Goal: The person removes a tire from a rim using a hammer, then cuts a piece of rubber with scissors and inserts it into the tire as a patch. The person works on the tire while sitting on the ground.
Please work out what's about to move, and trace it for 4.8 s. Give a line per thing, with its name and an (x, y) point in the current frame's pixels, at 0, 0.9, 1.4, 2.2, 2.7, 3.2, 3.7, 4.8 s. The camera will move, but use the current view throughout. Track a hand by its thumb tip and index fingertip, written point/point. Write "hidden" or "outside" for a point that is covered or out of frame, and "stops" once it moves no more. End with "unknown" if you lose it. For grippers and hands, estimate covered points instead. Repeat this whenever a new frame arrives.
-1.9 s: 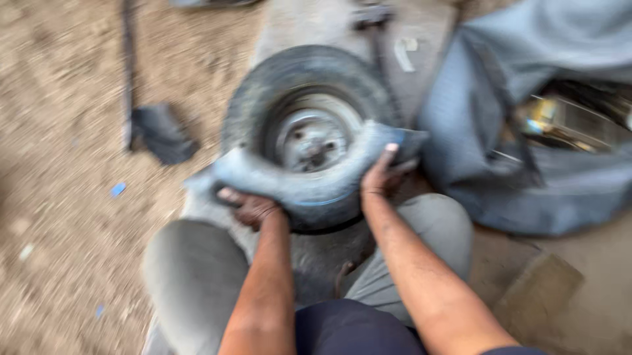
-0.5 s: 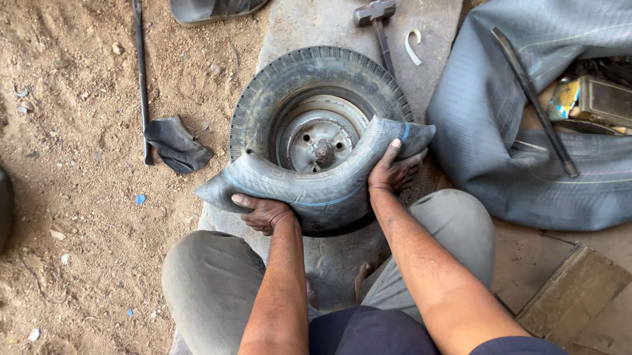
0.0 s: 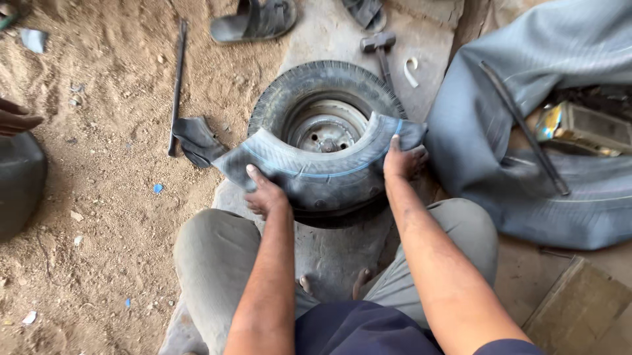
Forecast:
small grey inner tube with blue stripe: (321, 170) (329, 151) (318, 145) (336, 114) (336, 114) (332, 119) (329, 146) (329, 146)
dark rubber patch piece: (199, 142) (199, 142) (199, 142) (200, 121) (193, 105) (187, 102) (233, 110) (440, 127)
left hand: (252, 165)/(250, 195) (254, 137)/(250, 143) (246, 151)/(234, 145) (194, 132)/(183, 134) (183, 95)/(178, 96) (167, 85)/(163, 86) (191, 109)/(190, 109) (422, 138)/(423, 120)
right hand: (394, 135)/(421, 143) (306, 214)/(284, 235) (341, 182)/(345, 162) (291, 180)/(317, 148) (290, 179)/(314, 148) (294, 178)/(310, 160) (265, 88)/(269, 84) (473, 171)/(475, 165)

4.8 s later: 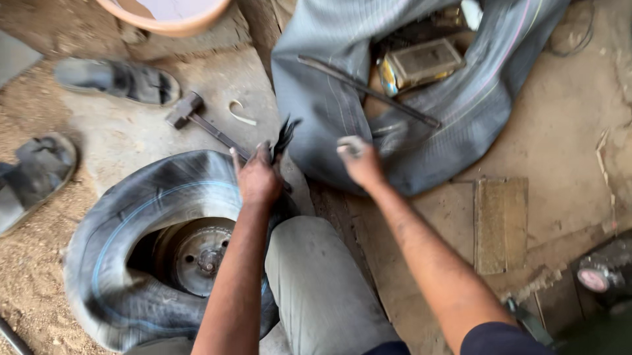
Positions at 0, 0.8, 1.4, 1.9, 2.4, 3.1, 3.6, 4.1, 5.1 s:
small grey inner tube with blue stripe: (173, 251) (173, 251) (173, 251) (173, 251) (173, 251) (173, 251) (238, 223) (241, 216) (228, 246)
dark rubber patch piece: (283, 138) (280, 131) (285, 94) (281, 93) (267, 112) (175, 315) (171, 242) (170, 245) (130, 350)
large metal scissors with brass handles: hidden hidden hidden hidden hidden (309, 265) (309, 203) (299, 196) (237, 213)
left hand: (275, 158)/(266, 142) (258, 154)/(253, 136) (259, 129)/(257, 106) (260, 118)/(257, 98) (254, 158)/(245, 127) (201, 261)/(200, 250) (167, 233)/(164, 237) (171, 237)/(170, 233) (159, 299)/(145, 283)
right hand: (341, 149)/(339, 143) (387, 180)/(417, 144) (433, 111)/(434, 105) (446, 17)/(448, 15) (429, 7)/outside (319, 220)/(312, 216) (285, 180)/(293, 160) (282, 162)/(284, 160) (248, 234)/(240, 235)

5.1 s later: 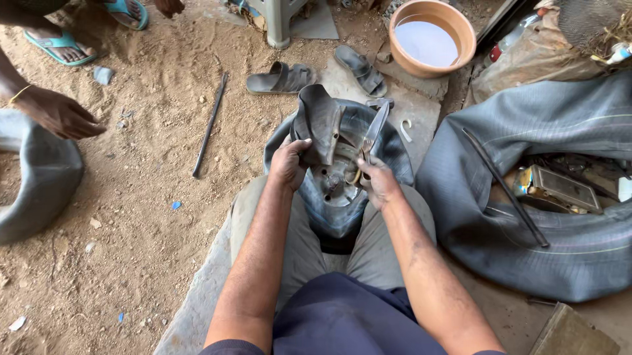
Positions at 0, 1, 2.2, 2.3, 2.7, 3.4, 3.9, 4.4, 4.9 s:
dark rubber patch piece: (318, 122) (337, 150) (348, 143) (350, 143) (338, 134) (318, 113) (320, 130) (307, 119) (328, 123)
large metal scissors with brass handles: (367, 146) (391, 139) (409, 105) (408, 106) (401, 113) (342, 193) (338, 186) (333, 191) (354, 167)
left hand: (307, 142)/(307, 132) (317, 148)/(318, 146) (312, 128)/(326, 143) (317, 130)/(333, 146) (324, 140)/(328, 135) (311, 129)/(309, 110) (313, 144)/(315, 121) (297, 126)/(296, 114) (322, 136)/(323, 133)
right hand: (361, 161)/(355, 160) (364, 156)/(373, 151) (374, 137)/(386, 129) (373, 138)/(385, 131) (369, 141)/(380, 142) (339, 211)/(336, 226) (335, 204)/(334, 220) (333, 208)/(329, 226) (342, 190)/(341, 200)

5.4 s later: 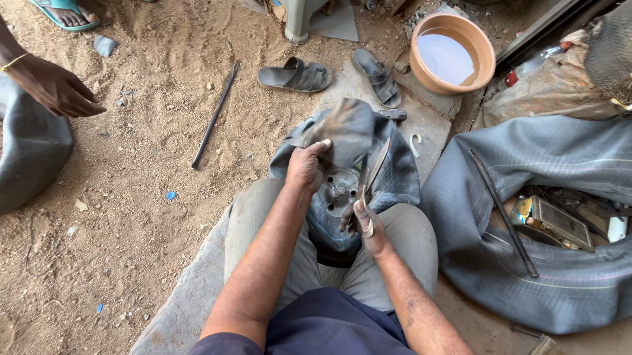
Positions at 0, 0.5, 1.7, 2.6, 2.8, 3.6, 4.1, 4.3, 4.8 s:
dark rubber patch piece: (341, 133) (327, 133) (326, 133) (328, 124) (327, 121) (304, 100) (308, 83) (309, 79) (304, 76)
large metal scissors with brass handles: (366, 189) (345, 181) (348, 182) (350, 160) (347, 158) (336, 120) (345, 104) (348, 98) (368, 96)
left hand: (326, 143)/(324, 126) (338, 146)/(333, 140) (338, 151)/(333, 144) (336, 151)/(334, 139) (331, 149)/(331, 138) (306, 134)/(303, 114) (302, 120)/(301, 119) (301, 117)/(299, 117) (290, 115)/(294, 111)
right hand: (358, 206)/(344, 218) (339, 198)/(327, 214) (333, 202)/(333, 212) (342, 177)/(340, 184) (335, 175)/(332, 182) (327, 143)/(332, 155) (335, 129)/(340, 143) (337, 121)/(342, 135) (359, 116)/(353, 128)

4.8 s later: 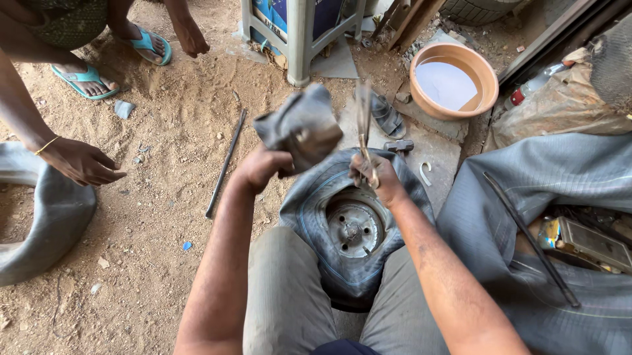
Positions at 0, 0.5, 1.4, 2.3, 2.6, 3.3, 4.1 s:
dark rubber patch piece: (299, 126) (328, 182) (317, 168) (318, 170) (315, 164) (328, 157) (321, 161)
large metal scissors with brass handles: (363, 138) (398, 146) (382, 203) (358, 209) (356, 216) (343, 216) (342, 206)
left hand: (289, 164)/(293, 160) (297, 180)/(303, 176) (314, 180)/(314, 174) (315, 184)/(314, 186) (311, 180)/(309, 176) (331, 170)/(331, 166) (333, 179)/(338, 184)
right hand: (357, 159)/(352, 169) (372, 176)/(368, 169) (360, 221)/(362, 227) (354, 231)/(345, 245) (347, 242)/(351, 254) (330, 238)/(332, 246) (335, 227)/(337, 240)

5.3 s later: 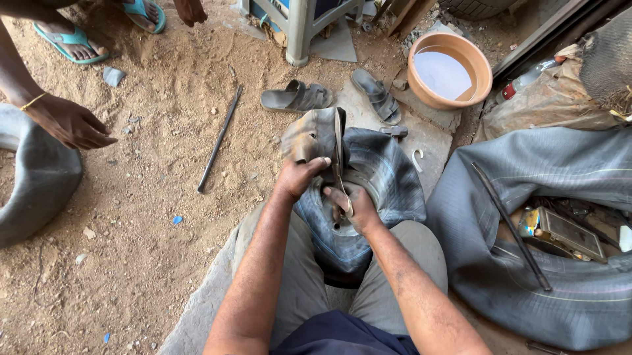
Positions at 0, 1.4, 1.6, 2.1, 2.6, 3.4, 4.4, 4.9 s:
small grey inner tube with blue stripe: (354, 200) (354, 200) (354, 200) (354, 200) (354, 200) (355, 208) (347, 171) (343, 178)
dark rubber patch piece: (314, 138) (323, 149) (334, 169) (350, 204) (357, 220) (335, 205) (339, 154) (273, 174)
large metal scissors with brass handles: (339, 166) (365, 134) (358, 150) (385, 179) (389, 195) (391, 191) (440, 198) (435, 198)
left hand: (326, 162)/(324, 151) (329, 173)/(327, 154) (332, 191)/(334, 186) (344, 203)/(345, 192) (347, 216)/(348, 208) (334, 206)/(334, 202) (331, 163)/(330, 158) (282, 184)/(267, 182)
right hand: (330, 189)/(331, 199) (343, 159)/(346, 148) (342, 177)/(341, 167) (364, 209)/(359, 193) (370, 222)/(365, 212) (371, 216)/(371, 211) (411, 214)/(417, 214) (415, 207)/(430, 215)

